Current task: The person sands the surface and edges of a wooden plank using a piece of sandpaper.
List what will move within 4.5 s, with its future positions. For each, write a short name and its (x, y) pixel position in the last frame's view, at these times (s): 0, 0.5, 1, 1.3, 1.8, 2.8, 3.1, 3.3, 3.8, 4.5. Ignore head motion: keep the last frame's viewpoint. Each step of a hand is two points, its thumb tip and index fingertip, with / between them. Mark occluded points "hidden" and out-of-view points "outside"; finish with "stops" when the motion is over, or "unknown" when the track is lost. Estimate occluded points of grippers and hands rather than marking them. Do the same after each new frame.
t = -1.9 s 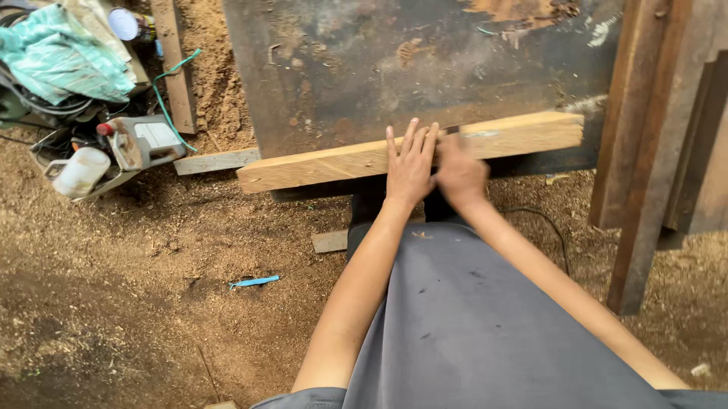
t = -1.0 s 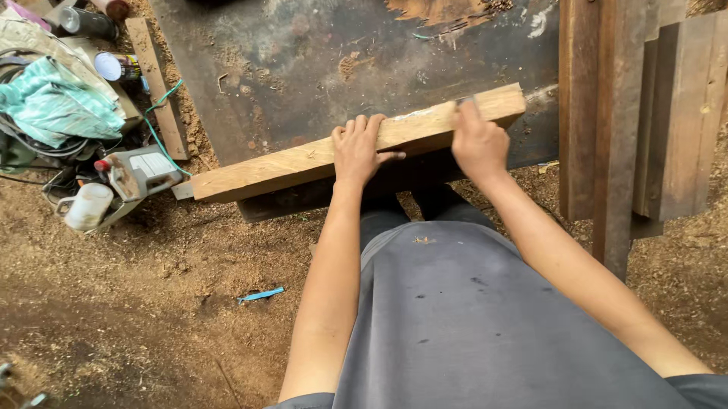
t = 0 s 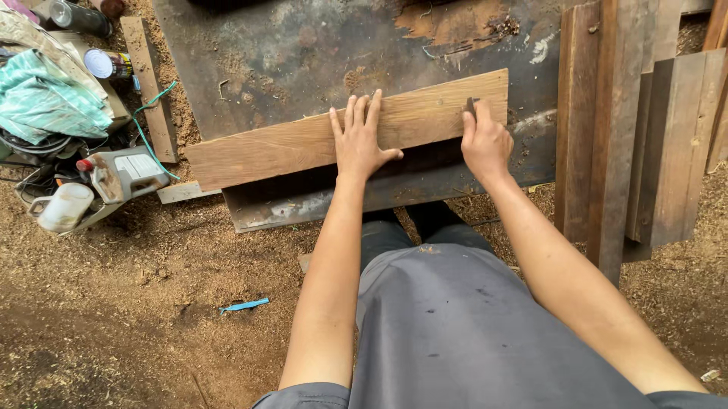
light wooden plank: (350, 133) (355, 146) (368, 181) (363, 184) (361, 180) (367, 179) (374, 184) (373, 183) (381, 180) (388, 179)
dark piece of sandpaper: (471, 107) (465, 127) (457, 141) hidden hidden (460, 150) (349, 182) (433, 169) (435, 152) (367, 164)
left hand: (401, 159)/(377, 92) (379, 166)/(384, 108) (392, 201)/(397, 148) (407, 208)/(394, 147) (392, 193)/(380, 165) (336, 197)/(317, 169) (338, 214)/(328, 181) (331, 212)/(323, 181) (318, 206)/(301, 177) (300, 206)/(294, 178)
right hand: (467, 114)/(475, 110) (461, 132)/(470, 122) (444, 150)/(446, 155) (495, 137)/(496, 140) (475, 146)/(480, 141) (451, 155)/(454, 154) (352, 193)/(355, 186) (412, 174)/(417, 171) (422, 163)/(426, 146) (362, 179)/(365, 172)

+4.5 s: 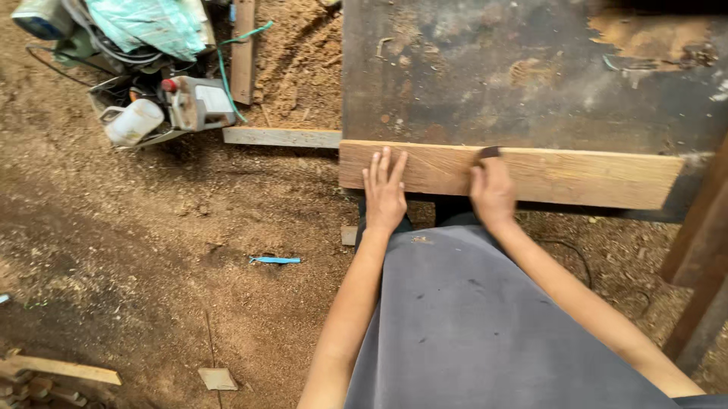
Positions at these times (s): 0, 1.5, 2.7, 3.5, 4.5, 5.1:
light wooden plank: (510, 175) (506, 174) (510, 158) (529, 145) (463, 163) (473, 154)
dark piece of sandpaper: (488, 155) (477, 174) (569, 140) (547, 122) (512, 153) (636, 144)
left hand: (400, 182)/(405, 152) (362, 188)/(365, 163) (442, 187)/(471, 130) (471, 163)/(469, 125) (395, 178)/(413, 148) (538, 182)/(562, 133)
right hand: (478, 169)/(482, 163) (454, 173)/(458, 169) (557, 161)/(563, 150) (539, 139)/(550, 132) (498, 166)/(499, 166) (612, 156)/(614, 153)

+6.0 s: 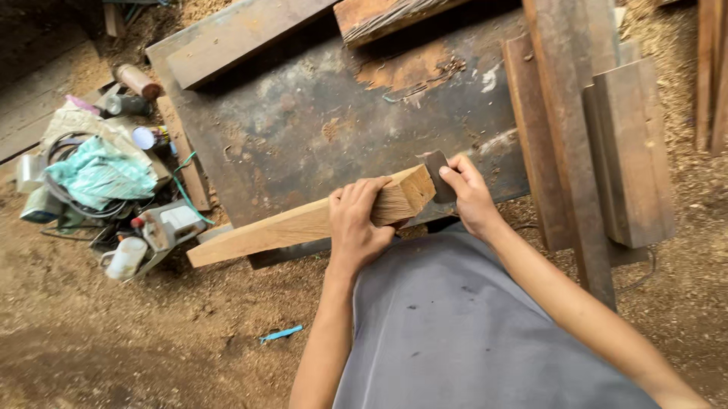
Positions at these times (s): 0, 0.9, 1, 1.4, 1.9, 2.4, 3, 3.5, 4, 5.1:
light wooden plank: (313, 222) (275, 249) (276, 248) (281, 235) (282, 225) stops
dark piece of sandpaper: (439, 176) (407, 190) (408, 188) (425, 181) (399, 187) (398, 178) (395, 171) (393, 175) (399, 183) (378, 181)
left hand: (389, 221)/(385, 182) (400, 243)/(353, 206) (405, 240)/(358, 203) (397, 205)/(394, 183) (389, 203)/(385, 185) (388, 206)/(386, 188) (385, 206)/(385, 188) (387, 194)/(384, 185) (386, 201)/(386, 186) (367, 204)/(361, 179)
right hand: (441, 170)/(442, 172) (407, 190)/(392, 169) (414, 185)/(398, 167) (430, 181)/(425, 177) (401, 192)/(396, 186) (398, 181)/(402, 190) (396, 175)/(399, 185) (393, 183)/(395, 183) (400, 184)/(402, 188) (380, 180)/(381, 183)

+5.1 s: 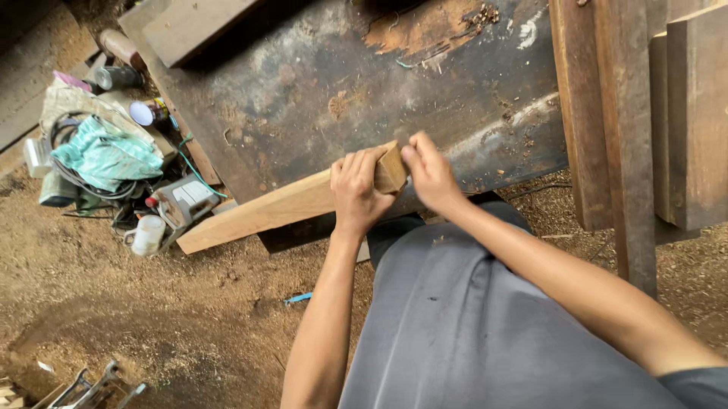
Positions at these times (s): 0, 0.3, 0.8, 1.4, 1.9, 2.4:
light wooden plank: (293, 202) (286, 206) (284, 197) (282, 170) (279, 167) (316, 196)
dark piece of sandpaper: (406, 145) (398, 145) (445, 182) (444, 129) (445, 126) (444, 147)
left hand: (393, 177)/(386, 147) (393, 180)/(386, 151) (415, 185)/(400, 150) (419, 159)/(401, 105) (386, 177)/(388, 110) (421, 176)/(426, 118)
right hand: (408, 144)/(409, 147) (406, 149)/(408, 155) (444, 169)/(440, 173) (445, 140)/(451, 135) (444, 140)/(450, 132) (444, 161)/(443, 153)

